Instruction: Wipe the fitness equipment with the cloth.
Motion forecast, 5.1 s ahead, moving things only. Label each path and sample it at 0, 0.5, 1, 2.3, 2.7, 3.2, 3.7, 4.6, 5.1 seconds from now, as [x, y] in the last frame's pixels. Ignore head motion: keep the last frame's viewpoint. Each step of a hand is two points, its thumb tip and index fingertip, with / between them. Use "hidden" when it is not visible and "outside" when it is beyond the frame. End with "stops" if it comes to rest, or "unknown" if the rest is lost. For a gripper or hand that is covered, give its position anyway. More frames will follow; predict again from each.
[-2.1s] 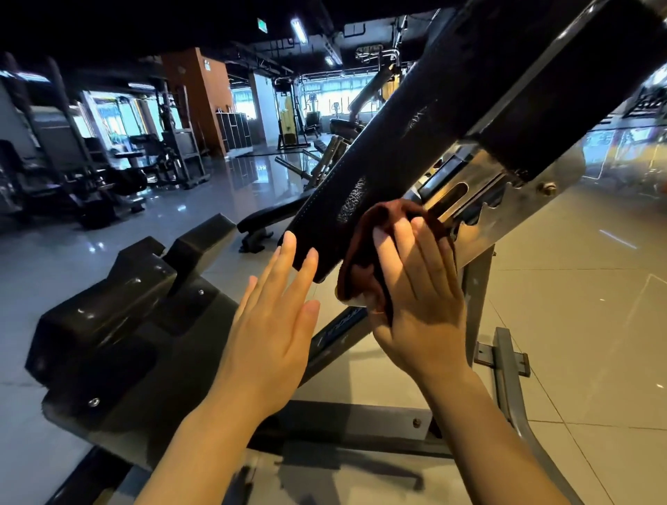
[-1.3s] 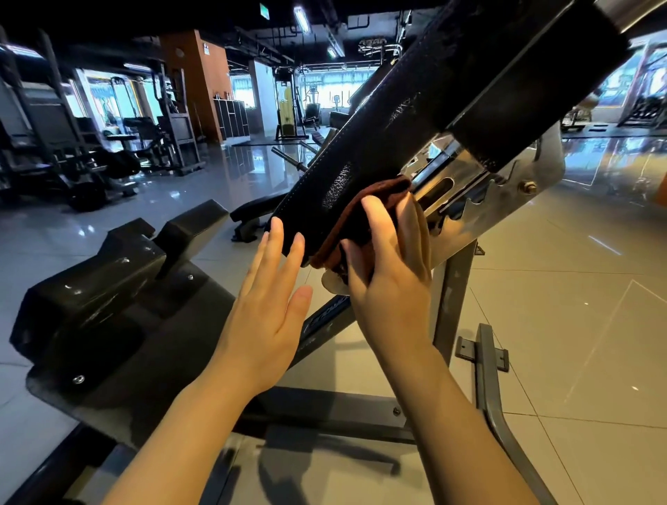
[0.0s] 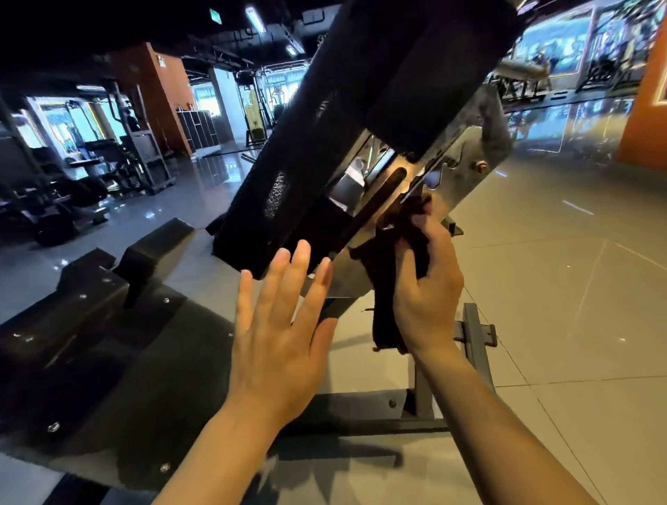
dark red cloth: [388, 260] [437, 223] [453, 215] [450, 230] [414, 271] [441, 234] [444, 230] [420, 292] [419, 255]
left hand: [328, 310]/[320, 255] [368, 294]/[354, 239] [407, 272]/[369, 225] [393, 285]/[362, 227] [384, 289]/[369, 232] [374, 296]/[369, 252] [371, 286]/[370, 246] [389, 274]/[382, 240] [405, 276]/[393, 234]
right hand: [405, 238]/[407, 215] [415, 222]/[437, 189] [418, 200]/[443, 169] [409, 224]/[421, 183] [419, 276]/[429, 251] [435, 225]/[461, 209] [430, 215]/[463, 212] [422, 292]/[433, 277] [415, 266]/[426, 249]

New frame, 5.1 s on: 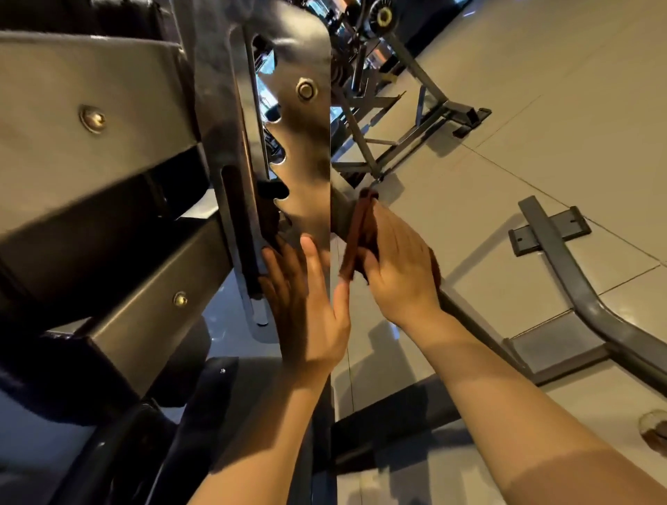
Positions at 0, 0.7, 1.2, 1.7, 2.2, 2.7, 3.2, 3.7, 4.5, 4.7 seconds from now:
dark red cloth: [360, 231] [345, 219] [426, 289] [365, 231] [481, 344] [463, 329] [419, 286] [503, 365] [489, 345] [505, 357]
left hand: [344, 275]/[298, 238] [346, 273]/[301, 239] [343, 273]/[296, 242] [332, 278]/[302, 254] [407, 323]/[426, 304] [397, 325]/[424, 309] [405, 327]/[434, 311] [406, 328]/[430, 307] [435, 352]/[454, 340] [447, 370]/[472, 368]
right hand: [359, 250]/[368, 215] [350, 217]/[349, 195] [415, 286]/[425, 262] [363, 240]/[375, 206] [479, 341]/[477, 321] [457, 327]/[462, 296] [422, 287]/[423, 256] [499, 363]/[498, 333] [486, 352]/[482, 312] [505, 368]/[494, 327]

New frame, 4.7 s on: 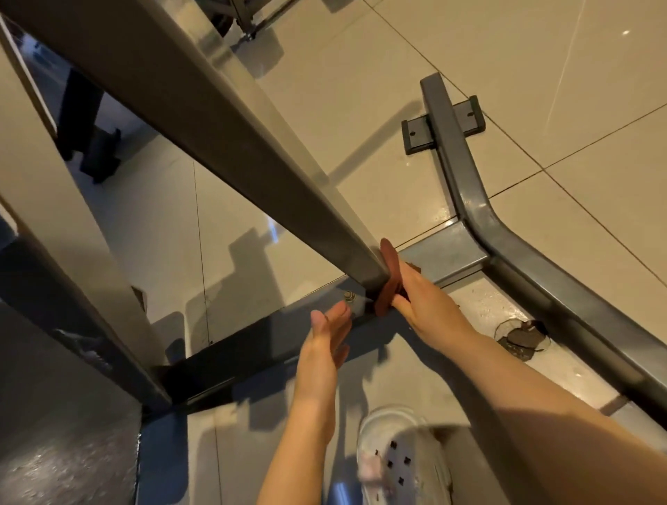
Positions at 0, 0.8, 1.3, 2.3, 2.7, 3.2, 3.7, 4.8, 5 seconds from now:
dark red cloth: [389, 279] [458, 263] [459, 257] [321, 435] [338, 385] [328, 387] [363, 372] [398, 318] [403, 319]
left hand: [319, 307]/[351, 298] [352, 337]/[337, 314] [348, 339]/[340, 319] [310, 420]/[318, 413] [312, 394]/[318, 386] [313, 374]/[315, 365] [356, 390]/[351, 368] [363, 328]/[387, 317] [368, 336]/[395, 323]
right hand: [387, 291]/[381, 242] [429, 301]/[407, 254] [481, 273]/[447, 243] [340, 420]/[352, 360] [366, 381]/[354, 363] [328, 366]/[336, 378] [372, 339]/[376, 340] [415, 323]/[425, 293] [422, 333]/[428, 307]

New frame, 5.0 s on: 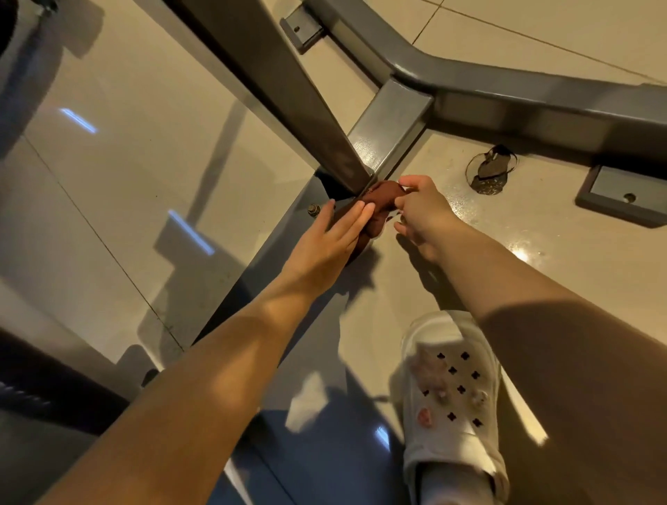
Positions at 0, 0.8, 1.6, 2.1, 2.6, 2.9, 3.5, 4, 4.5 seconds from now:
dark red cloth: [377, 205] [355, 209] [293, 276] [306, 261] [229, 373] [275, 305] [302, 263] [325, 228] [322, 232]
left hand: [351, 243]/[371, 213] [359, 266]/[351, 231] [284, 315]/[307, 290] [280, 298]/[311, 275] [205, 407]/[242, 380] [252, 342]/[292, 320] unknown
right hand: [403, 205]/[396, 181] [385, 216]/[375, 194] [355, 272]/[343, 234] [344, 299]/[339, 261] [331, 335]/[320, 292] [330, 349]/[326, 312] [329, 362]/[320, 344] [361, 310]/[355, 266] [358, 203]/[348, 136]

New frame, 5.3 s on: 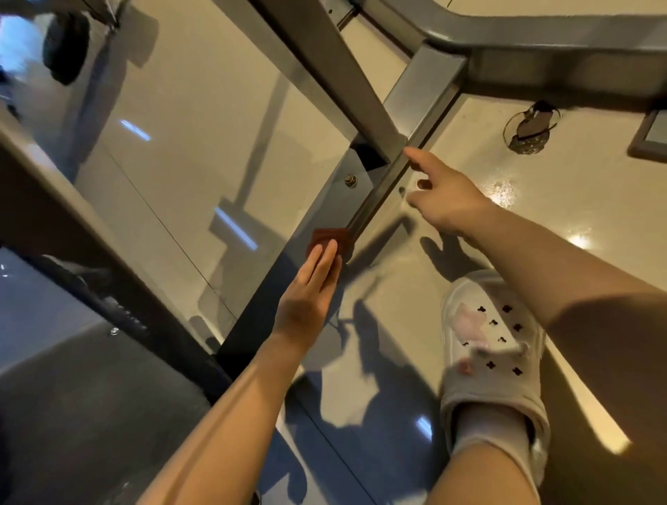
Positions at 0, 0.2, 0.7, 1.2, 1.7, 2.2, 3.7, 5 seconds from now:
dark red cloth: [329, 244] [368, 233] [327, 335] [160, 358] outside outside [93, 285] [113, 258]
left hand: [322, 282]/[333, 256] [369, 292]/[392, 258] [249, 326]/[157, 304] [96, 389]/[55, 363] outside unknown
right hand: [411, 190]/[404, 143] [380, 235]/[378, 220] [230, 282]/[204, 295] outside outside unknown

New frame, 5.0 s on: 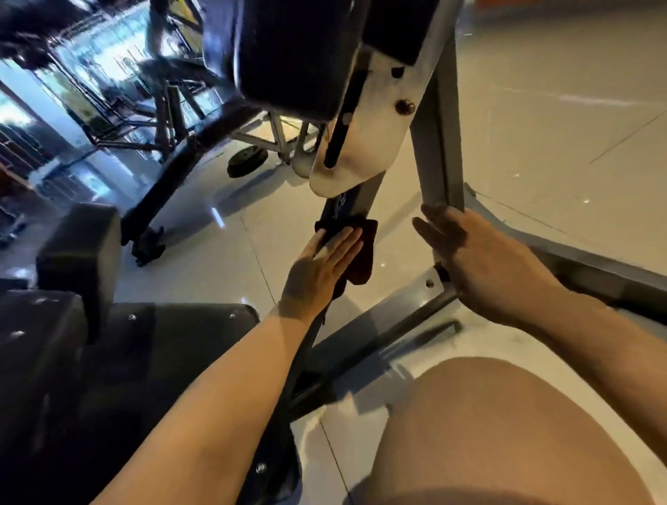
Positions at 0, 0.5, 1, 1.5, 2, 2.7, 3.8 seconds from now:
dark red cloth: [351, 250] [346, 258] [342, 266] [358, 251] [336, 248] [341, 241] [349, 244]

